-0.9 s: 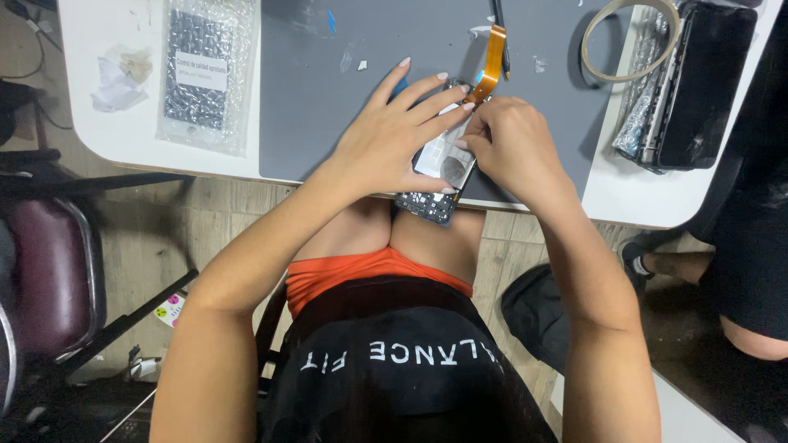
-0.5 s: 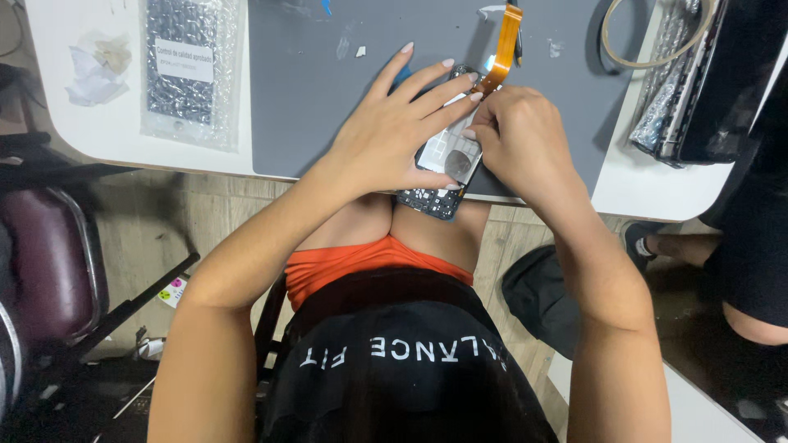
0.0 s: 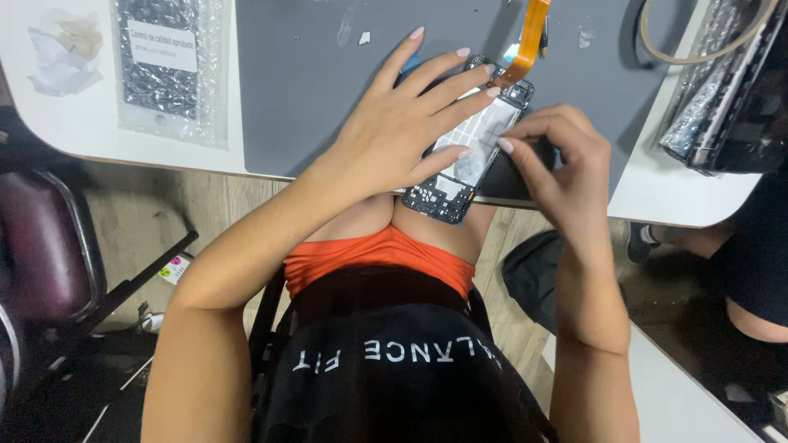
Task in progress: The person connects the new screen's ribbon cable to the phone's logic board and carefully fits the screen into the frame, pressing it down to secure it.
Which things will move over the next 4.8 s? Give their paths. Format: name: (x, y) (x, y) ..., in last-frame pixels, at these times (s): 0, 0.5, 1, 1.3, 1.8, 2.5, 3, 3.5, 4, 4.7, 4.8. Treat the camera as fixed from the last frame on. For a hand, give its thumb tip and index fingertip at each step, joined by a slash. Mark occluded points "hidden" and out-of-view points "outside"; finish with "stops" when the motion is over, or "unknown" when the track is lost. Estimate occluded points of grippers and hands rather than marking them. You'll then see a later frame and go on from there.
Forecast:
opened phone with orange ribbon cable: (469, 141) (473, 136) (473, 125) (471, 121) (464, 125) stops
small gray pry pick: (495, 135) (474, 147) (484, 157) (521, 145) (472, 156) (470, 159) (468, 161) (470, 155) stops
left hand: (467, 149)/(494, 93) (471, 89)/(469, 100) (480, 67)/(466, 101) (467, 64)/(459, 93) (468, 55)/(459, 93) stops
right hand: (496, 139)/(504, 137) (479, 171)/(470, 144) (497, 160)/(498, 154) (514, 151)/(525, 139) (484, 156)/(482, 156) (480, 160)/(478, 156) (477, 160)/(474, 156) (483, 152)/(478, 149) stops

